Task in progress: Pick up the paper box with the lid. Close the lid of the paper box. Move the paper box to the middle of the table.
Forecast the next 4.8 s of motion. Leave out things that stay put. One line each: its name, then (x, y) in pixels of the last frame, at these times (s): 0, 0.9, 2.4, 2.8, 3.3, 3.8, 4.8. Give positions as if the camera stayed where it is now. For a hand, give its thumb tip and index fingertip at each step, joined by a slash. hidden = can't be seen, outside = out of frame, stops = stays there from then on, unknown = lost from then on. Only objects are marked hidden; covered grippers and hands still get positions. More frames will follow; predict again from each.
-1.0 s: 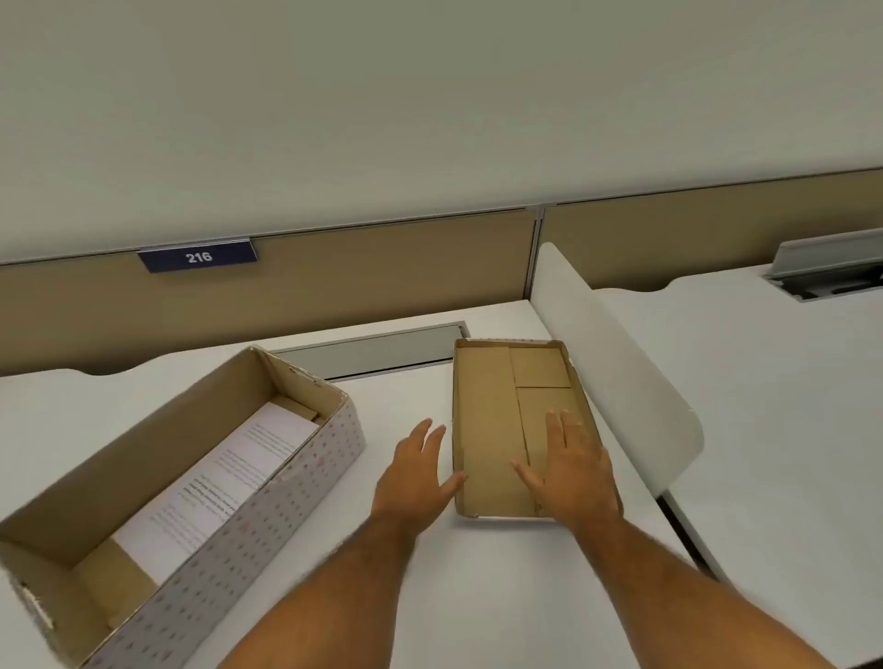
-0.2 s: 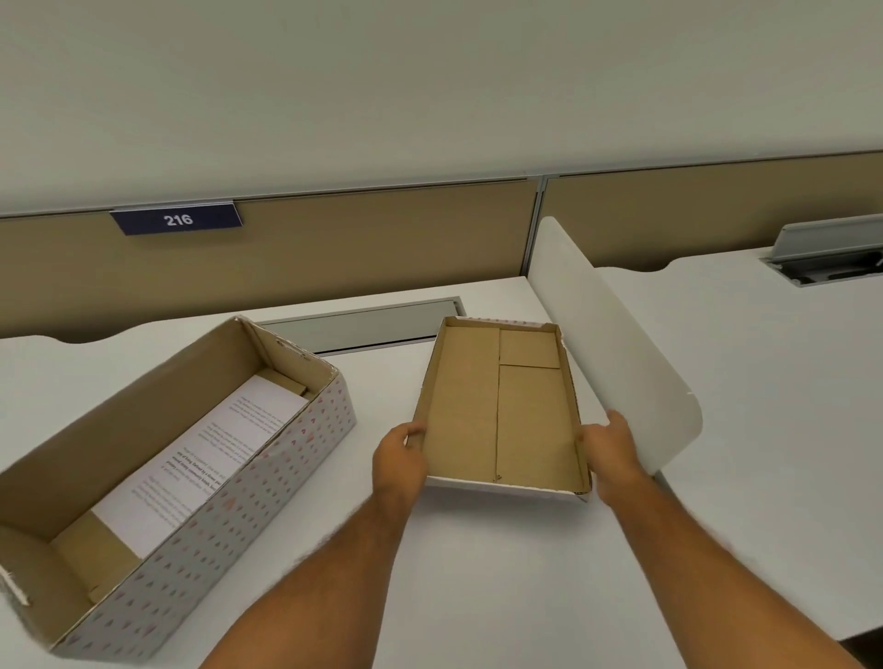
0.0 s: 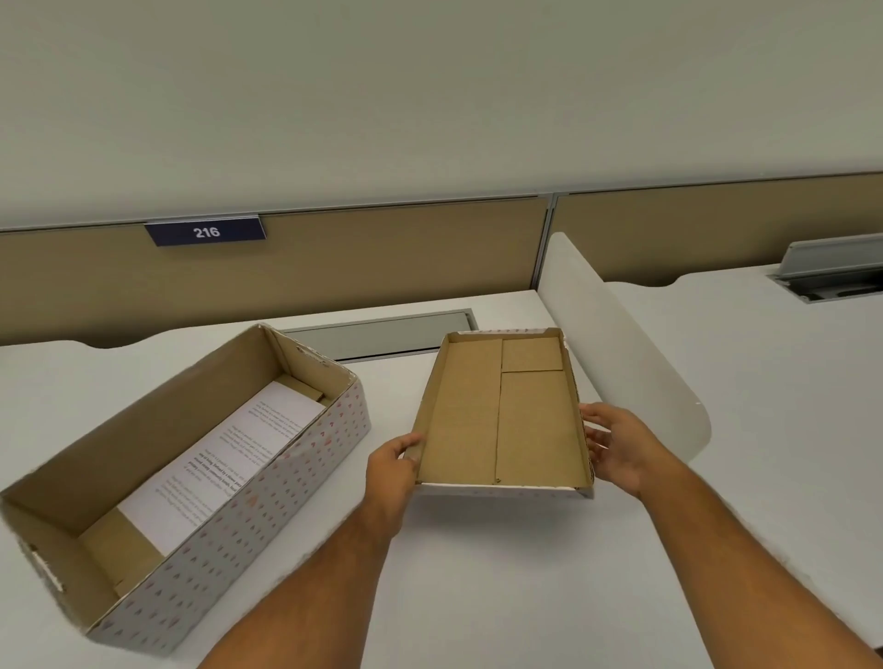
heart-patterned box lid: (502, 411) (311, 331) (167, 455) (162, 460) (181, 457) (181, 462) outside
heart-patterned cardboard box: (200, 480) (200, 480) (200, 480) (200, 480) (200, 480) (202, 497) (29, 431)
left hand: (412, 449)/(418, 437) (300, 342)/(327, 346) (133, 402)/(136, 409) (129, 402)/(136, 407) (118, 412)/(138, 397) (134, 428)/(136, 403) outside
right hand: (578, 415)/(574, 419) (255, 420)/(320, 352) (194, 490)/(248, 497) (159, 517)/(230, 505) (175, 518)/(271, 469) (171, 513)/(281, 448) (12, 448)/(105, 388)

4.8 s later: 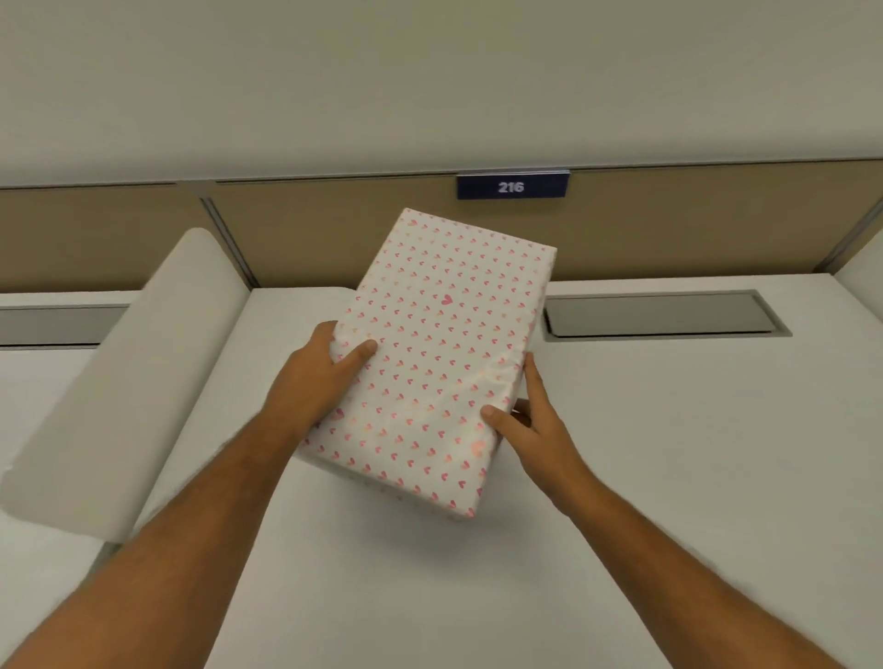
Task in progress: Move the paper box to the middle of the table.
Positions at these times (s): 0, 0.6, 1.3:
heart-patterned box lid: (432, 352) (242, 303) (229, 313)
heart-patterned cardboard box: (429, 383) (230, 329) (215, 341)
left hand: (373, 338)/(340, 325) (193, 308)/(169, 308) (232, 349)/(222, 325)
right hand: (478, 406)/(521, 352) (281, 328)/(316, 287) (264, 357)/(303, 329)

